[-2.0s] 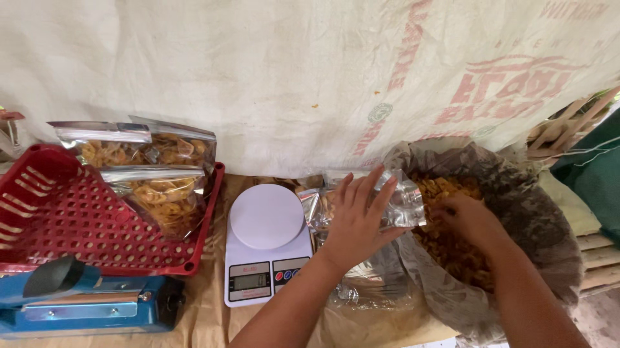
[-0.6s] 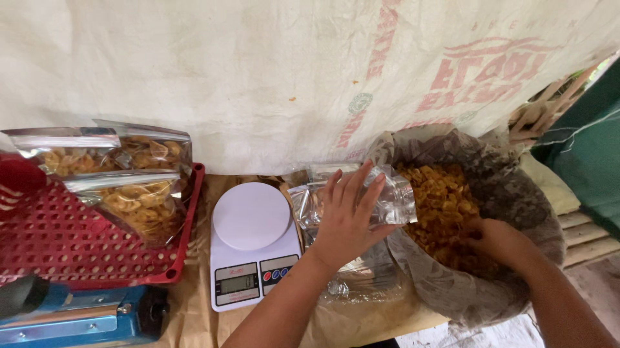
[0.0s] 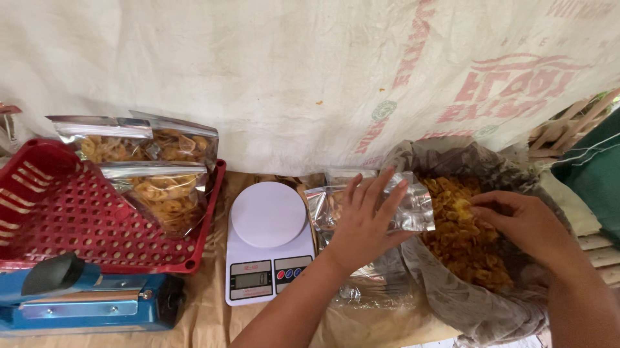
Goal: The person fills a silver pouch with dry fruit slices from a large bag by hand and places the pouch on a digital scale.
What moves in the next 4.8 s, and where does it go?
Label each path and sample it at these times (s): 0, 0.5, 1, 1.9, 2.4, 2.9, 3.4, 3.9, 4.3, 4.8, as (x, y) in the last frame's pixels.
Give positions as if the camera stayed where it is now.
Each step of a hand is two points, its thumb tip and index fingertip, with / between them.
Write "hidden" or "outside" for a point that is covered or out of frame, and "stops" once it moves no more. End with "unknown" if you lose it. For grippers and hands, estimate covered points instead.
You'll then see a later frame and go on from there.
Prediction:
left hand: (412, 236)/(406, 182) (413, 230)/(400, 178) (414, 233)/(407, 181) (414, 233)/(405, 180) (414, 236)/(407, 183) (412, 225)/(392, 173) (412, 222)/(388, 170) (415, 229)/(397, 177) (415, 238)/(407, 185) (415, 234)/(405, 181)
right hand: (471, 210)/(472, 206) (468, 222)/(477, 206) (460, 259)/(478, 238) (476, 235)/(469, 220) (454, 235)/(455, 228) (446, 211)/(454, 211) (472, 215)/(484, 218) (488, 241)/(483, 232) (444, 198)/(438, 170) (480, 233)/(470, 218)

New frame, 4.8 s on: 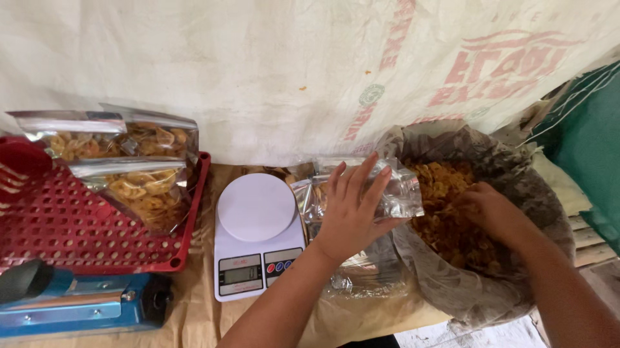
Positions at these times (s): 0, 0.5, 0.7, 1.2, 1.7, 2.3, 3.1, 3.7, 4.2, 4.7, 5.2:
dried fruit slice: hidden hidden (457, 199) (470, 189) (464, 190) (442, 170) hidden hidden hidden hidden hidden
left hand: (402, 221)/(388, 168) (401, 219)/(385, 166) (399, 218)/(384, 166) (397, 217)/(383, 165) (397, 218)/(382, 165) (397, 221)/(389, 169) (400, 213)/(379, 162) (397, 213)/(378, 163) (398, 212)/(377, 162) (398, 212)/(384, 162) (394, 210)/(372, 157)
right hand: (467, 216)/(458, 201) (475, 198)/(461, 182) (474, 190)/(457, 184) (479, 184)/(460, 172) (477, 179)/(458, 171) (452, 176)/(442, 160) (439, 207)/(430, 180) (458, 194)/(456, 184) (435, 189)/(438, 179) (421, 175)/(418, 166) (418, 177)/(424, 171)

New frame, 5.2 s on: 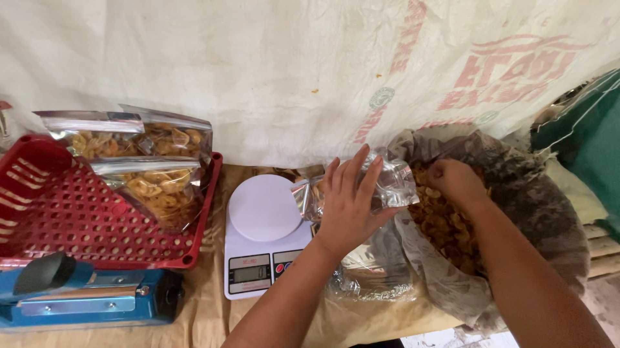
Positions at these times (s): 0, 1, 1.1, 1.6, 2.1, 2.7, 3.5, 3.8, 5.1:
right hand: (424, 181)/(430, 175) (428, 179)/(425, 172) (433, 171)/(431, 166) (458, 154)/(451, 150) (463, 151)/(456, 149) (482, 195)/(494, 191) (463, 189)/(459, 180) (459, 196)/(451, 183) (480, 175)/(478, 172)

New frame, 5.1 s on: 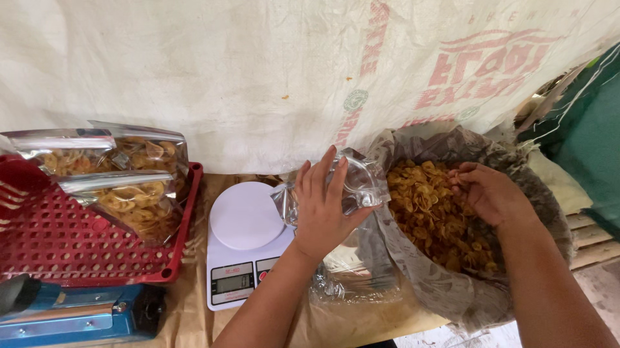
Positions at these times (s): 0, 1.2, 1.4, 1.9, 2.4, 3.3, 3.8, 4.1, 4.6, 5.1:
silver foil pouch: (334, 189) (330, 161) (335, 171) (345, 185) (350, 193) (344, 186) (342, 184) stops
left hand: (376, 206)/(344, 160) (363, 175)/(297, 130) (366, 186)/(308, 142) (386, 203)/(342, 155) (392, 215)/(362, 160) (382, 204)/(342, 155) stops
right hand: (462, 172)/(461, 168) (454, 207)/(449, 201) (464, 200)/(457, 195) (455, 208)/(458, 201) (430, 167)/(418, 155) (446, 185)/(437, 172) (459, 174)/(454, 169) (449, 191)/(438, 181) (435, 173)/(438, 169) (439, 161)/(438, 155)

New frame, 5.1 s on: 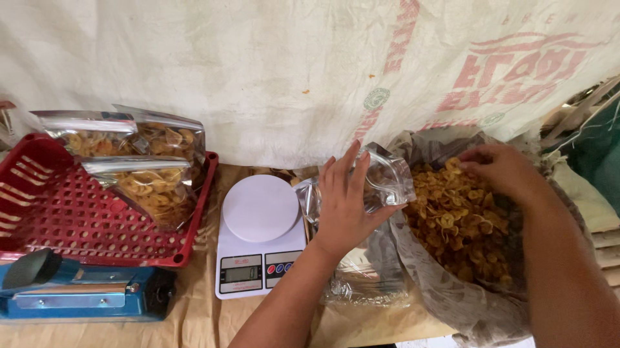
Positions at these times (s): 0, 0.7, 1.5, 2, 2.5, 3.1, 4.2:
left hand: (400, 207)/(365, 155) (399, 198)/(350, 149) (397, 199)/(351, 150) (396, 196)/(352, 148) (398, 199)/(356, 150) (399, 201)/(359, 151) (411, 211)/(375, 155)
right hand: (462, 166)/(461, 160) (485, 205)/(506, 197) (444, 232)/(463, 196) (480, 193)/(472, 186) (471, 229)/(467, 216) (463, 212)/(464, 208) (468, 207)/(472, 211)

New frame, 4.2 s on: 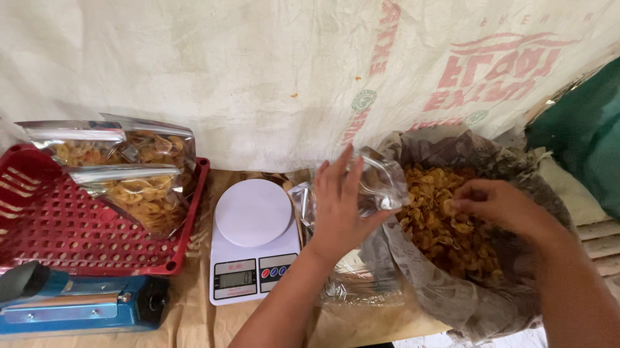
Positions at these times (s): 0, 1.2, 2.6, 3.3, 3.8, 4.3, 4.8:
dried fruit slice: hidden hidden hidden (453, 172) (402, 172) hidden hidden
right hand: (453, 204)/(458, 208) (412, 205)/(407, 187) (461, 190)/(461, 183) (462, 173)/(460, 170) (418, 169)/(410, 154) (441, 174)/(444, 167) (421, 204)/(417, 194)

